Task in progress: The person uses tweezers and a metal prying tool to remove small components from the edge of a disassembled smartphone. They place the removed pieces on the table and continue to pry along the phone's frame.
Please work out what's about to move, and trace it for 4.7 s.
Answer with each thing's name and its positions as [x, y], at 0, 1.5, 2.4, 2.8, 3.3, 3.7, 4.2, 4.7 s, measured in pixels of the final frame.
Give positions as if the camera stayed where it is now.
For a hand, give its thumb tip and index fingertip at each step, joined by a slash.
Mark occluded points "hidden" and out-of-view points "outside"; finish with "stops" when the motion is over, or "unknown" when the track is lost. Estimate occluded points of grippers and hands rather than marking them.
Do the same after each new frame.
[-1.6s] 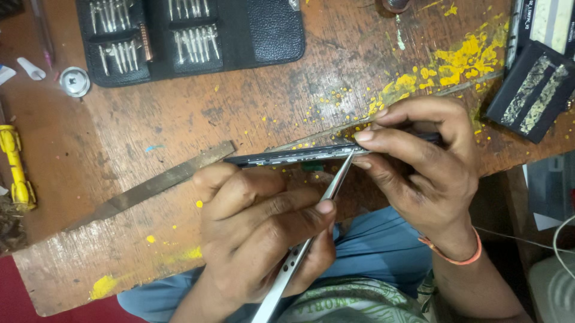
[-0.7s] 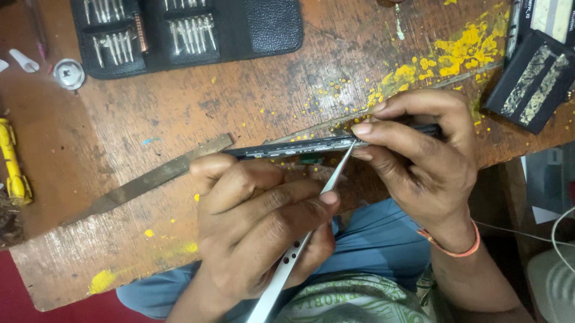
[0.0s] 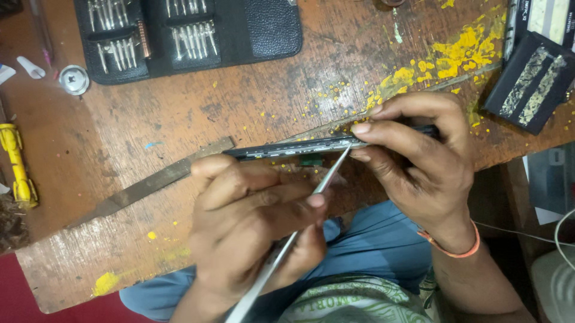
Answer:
silver metal tweezers: [289, 240] [183, 198] [189, 193] [190, 191] [190, 194] [206, 199] [208, 202] [206, 214]
disassembled black smartphone: [330, 144] [332, 134] [333, 135] [334, 133] [331, 126] [322, 139] stops
left hand: [324, 203]/[315, 205] [188, 195]/[188, 198] [191, 186]/[197, 186] [192, 185]/[198, 184] [191, 189]/[196, 193] [209, 197]/[210, 198] [214, 199]/[217, 198] [219, 211]/[217, 211]
right hand: [346, 155]/[362, 127] [366, 135]/[382, 115] [367, 142]/[382, 115] [364, 141]/[383, 116] [361, 138]/[388, 112] [356, 148]/[384, 124] [356, 152]/[383, 129] [355, 154]/[379, 125]

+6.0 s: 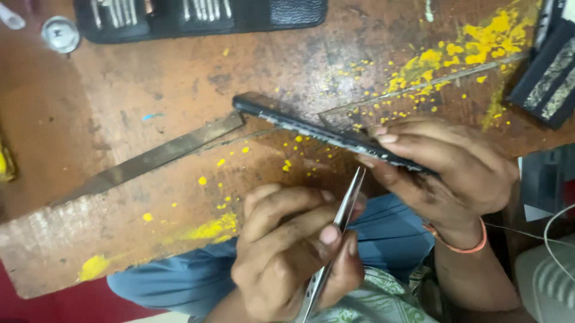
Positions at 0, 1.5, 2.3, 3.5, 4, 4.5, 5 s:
left hand: [351, 232]/[323, 241] [365, 206]/[342, 222] [360, 205]/[335, 220] [353, 210]/[333, 226] [362, 209]/[338, 222] [360, 214]/[336, 225] [358, 215]/[333, 227]
right hand: [370, 156]/[390, 139] [369, 171]/[384, 143] [367, 168]/[381, 137] [366, 175]/[377, 142] stops

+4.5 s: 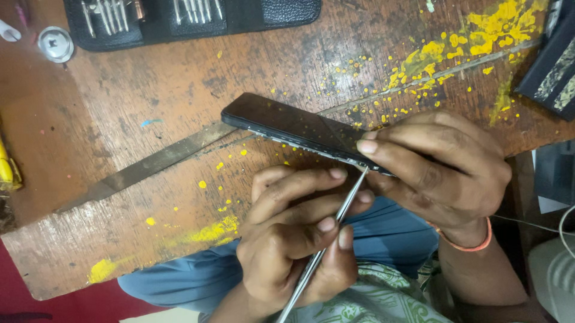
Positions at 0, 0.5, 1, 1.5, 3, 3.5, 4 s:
silver metal tweezers: [321, 249] [318, 252] [316, 252] [321, 252] [319, 263] [315, 274] [172, 261]
disassembled black smartphone: [314, 134] [314, 135] [312, 136] [315, 135] [315, 138] [341, 134] [380, 98]
left hand: [349, 221]/[323, 232] [346, 222]/[320, 235] [343, 216]/[318, 231] [351, 214]/[327, 230] [352, 229]/[324, 239] [342, 248]/[313, 253] [196, 236]/[155, 242]
right hand: [352, 171]/[366, 145] [354, 174]/[367, 145] [354, 174]/[366, 144] [356, 172]/[370, 142] [354, 165]/[371, 142] [374, 154]/[388, 134] [410, 143]/[419, 126]

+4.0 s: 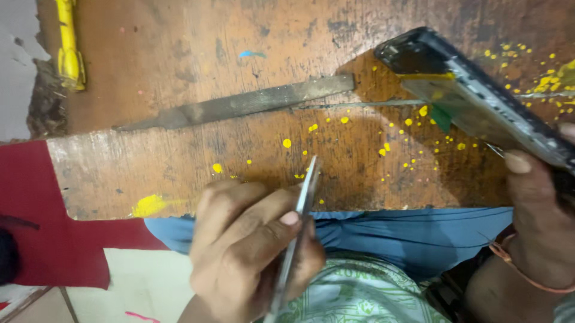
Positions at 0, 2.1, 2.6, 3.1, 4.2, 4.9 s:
silver metal tweezers: [293, 240] [305, 178] [301, 177] [302, 182] [279, 212] [280, 210]
disassembled black smartphone: [494, 106] hidden hidden hidden [483, 68] [467, 59]
left hand: [313, 215]/[287, 216] [318, 172]/[300, 172] [313, 168]/[297, 167] [311, 172]/[298, 171] [298, 189]/[301, 171] [303, 186]/[303, 165]

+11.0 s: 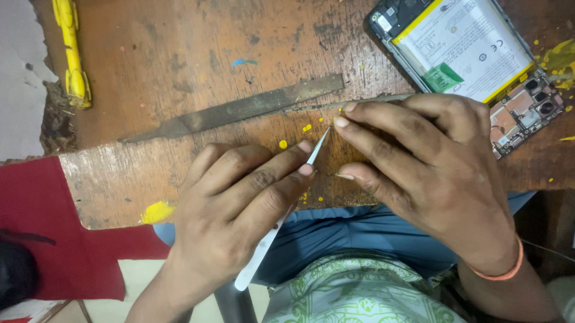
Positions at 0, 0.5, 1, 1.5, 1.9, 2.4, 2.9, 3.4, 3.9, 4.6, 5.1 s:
silver metal tweezers: [283, 210] [318, 247] [428, 276] [435, 302] [440, 310] [440, 300] [437, 292] stops
left hand: [301, 199]/[306, 166] [348, 213]/[342, 208] [434, 260]/[450, 264] [449, 271]/[475, 299] [456, 265]/[480, 296] [454, 275]/[472, 296] [445, 282]/[465, 285] [447, 275]/[464, 277] [452, 273]/[469, 286] [453, 271]/[467, 280] [456, 265]/[469, 276]
right hand: [341, 180]/[339, 128] [378, 184]/[389, 134] [529, 204]/[480, 186] outside/[503, 226] outside/[502, 216] [574, 213]/[504, 201] [569, 209]/[505, 198] [555, 207]/[491, 195] [554, 203]/[486, 194] [548, 203]/[489, 192] [542, 201]/[482, 190]

